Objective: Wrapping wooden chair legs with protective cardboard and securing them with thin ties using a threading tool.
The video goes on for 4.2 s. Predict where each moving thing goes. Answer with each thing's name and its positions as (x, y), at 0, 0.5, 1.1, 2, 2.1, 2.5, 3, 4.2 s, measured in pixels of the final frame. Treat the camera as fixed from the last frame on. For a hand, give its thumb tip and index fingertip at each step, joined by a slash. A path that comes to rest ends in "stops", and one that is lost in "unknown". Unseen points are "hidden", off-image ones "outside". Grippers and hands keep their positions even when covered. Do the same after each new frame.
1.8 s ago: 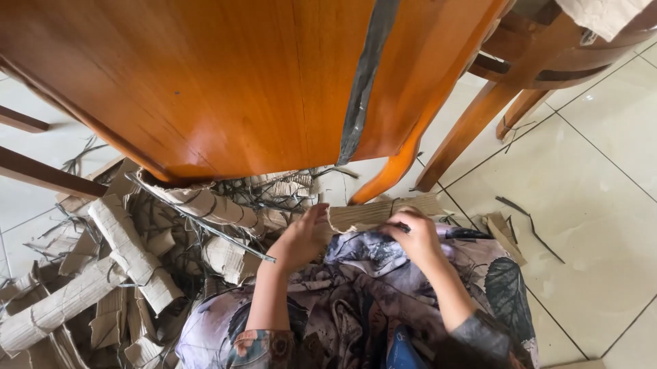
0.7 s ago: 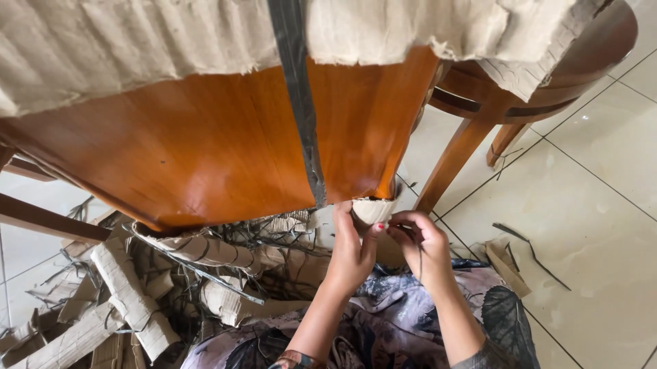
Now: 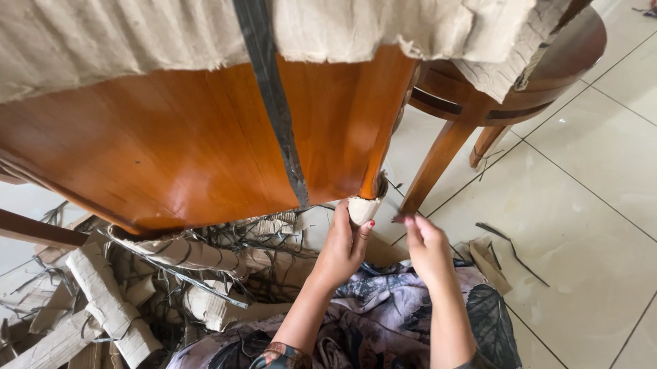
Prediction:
corrugated cardboard sleeve: (362, 212) (353, 216) (352, 208) (329, 206) stops
thin dark plastic tie: (399, 217) (380, 200) (346, 205) (395, 259) (403, 283) (392, 246) (412, 251) (360, 225)
left hand: (372, 220)/(362, 201) (348, 201)/(360, 182) (348, 208)/(343, 202) (399, 269)/(413, 267) (403, 284)/(405, 265) (361, 229)/(372, 223) (378, 236)/(379, 219) (351, 236)/(362, 232)
right hand: (407, 225)/(401, 222) (380, 207)/(367, 202) (357, 209)/(369, 197) (384, 231)/(367, 225) (392, 251)/(370, 229) (378, 233)/(384, 229) (395, 241)/(399, 239) (375, 228)/(377, 202)

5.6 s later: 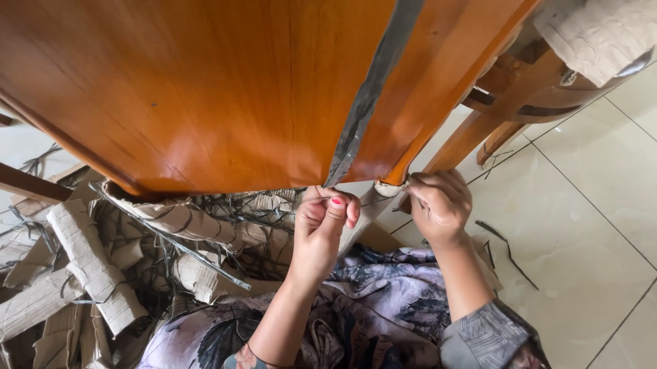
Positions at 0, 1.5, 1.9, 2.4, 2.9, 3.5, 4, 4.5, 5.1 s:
thin dark plastic tie: (378, 200) (397, 192) (406, 213) (398, 196) (394, 198) (393, 196) (396, 192) (389, 198) (384, 192)
left hand: (335, 193)/(340, 201) (391, 204)/(392, 212) (397, 202)/(388, 197) (391, 203)/(385, 204) (388, 201)/(381, 202) (378, 201)/(373, 193) (378, 208)/(354, 191) (377, 210)/(340, 190) (318, 209)/(309, 208)
right hand: (409, 175)/(405, 188) (423, 192)/(420, 206) (407, 231)/(409, 247) (399, 205)/(401, 201) (398, 193)/(396, 202) (402, 194)/(396, 200) (387, 203)/(389, 204) (388, 202)/(385, 210) (403, 217)/(425, 217)

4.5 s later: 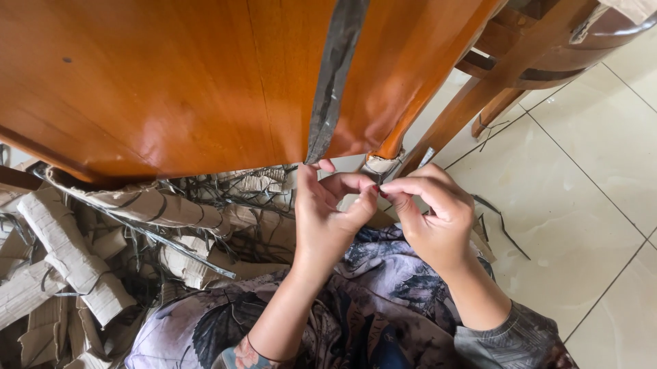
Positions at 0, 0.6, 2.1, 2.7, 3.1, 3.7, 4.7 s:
corrugated cardboard sleeve: (376, 168) (376, 168) (376, 168) (376, 168) (369, 182) stops
thin dark plastic tie: hidden hidden (316, 235) (423, 204) (384, 182) (368, 192) (370, 204)
left hand: (373, 190)/(332, 170) (309, 192)/(300, 191) (310, 242)/(308, 228) (370, 232)/(329, 192) (355, 198)/(341, 177) (346, 189)/(320, 152) (386, 224)/(375, 222)
right hand: (384, 183)/(382, 191) (400, 196)/(423, 196) (329, 252)/(328, 245) (420, 213)/(422, 213) (390, 195)/(385, 183) (359, 197)/(362, 194) (355, 209)/(367, 198)

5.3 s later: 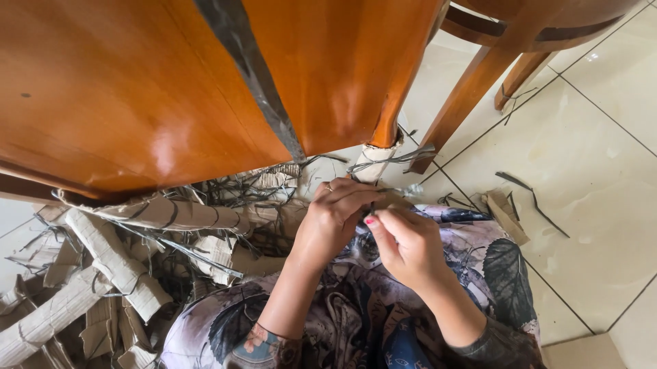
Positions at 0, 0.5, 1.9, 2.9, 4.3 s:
thin dark plastic tie: (370, 210) (368, 201) (364, 210) (360, 178) (358, 182)
left hand: (363, 198)/(380, 194) (359, 193)/(375, 187) (369, 233)/(378, 228) (314, 151)/(321, 165) (360, 184)/(359, 184)
right hand: (371, 217)/(368, 223) (377, 198)/(374, 204) (366, 223)/(366, 225) (382, 200)/(385, 215) (364, 201)/(359, 207)

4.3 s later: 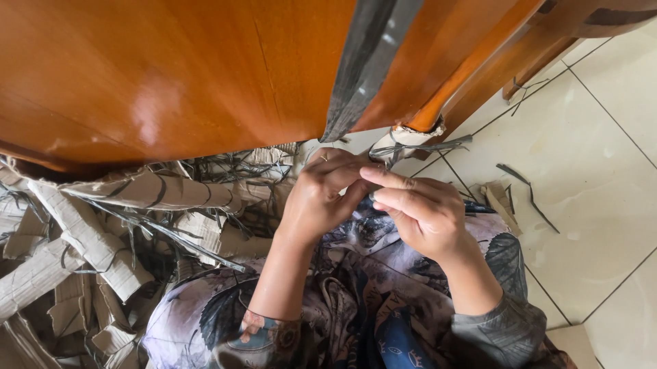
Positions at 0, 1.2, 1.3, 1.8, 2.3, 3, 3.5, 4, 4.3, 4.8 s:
thin dark plastic tie: (368, 169) (369, 165) (369, 164) (369, 165) (377, 168) (381, 173) stops
thin dark plastic tie: hidden hidden hidden hidden hidden hidden hidden (400, 197) (414, 176) (356, 181)
left hand: (377, 174)/(376, 174) (363, 176)/(352, 145) (364, 177)/(350, 148) (367, 175)/(344, 142) (351, 158)/(341, 156) (274, 217)/(278, 206) (333, 219)/(327, 192) (338, 187)/(326, 181) (346, 185)/(340, 175) (357, 178)/(341, 173)
right hand: (383, 195)/(375, 200) (384, 167)/(375, 166) (382, 170)/(373, 170) (377, 177)/(376, 177) (403, 177)/(405, 184) (326, 243)/(306, 232) (353, 236)/(353, 234) (406, 209)/(409, 207) (409, 191)/(414, 188) (368, 177)/(365, 164)

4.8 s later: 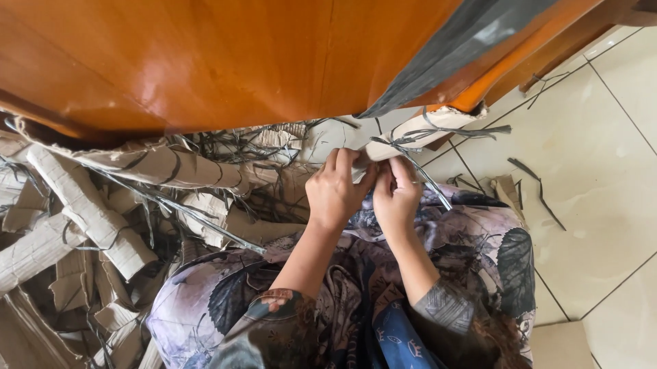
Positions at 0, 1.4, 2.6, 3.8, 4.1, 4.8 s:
thin dark plastic tie: (372, 166) (369, 184) (362, 173) (360, 157) (364, 158) (366, 183)
left hand: (373, 163)/(357, 157) (370, 184)/(371, 183) (344, 160)/(342, 146) (334, 159)/(342, 164) (371, 164)/(382, 169) (370, 165)/(374, 171)
right hand: (384, 162)/(383, 148) (372, 194)/(368, 198) (370, 187)/(366, 191) (391, 147)/(394, 147) (392, 170)/(397, 169) (354, 192)/(353, 197)

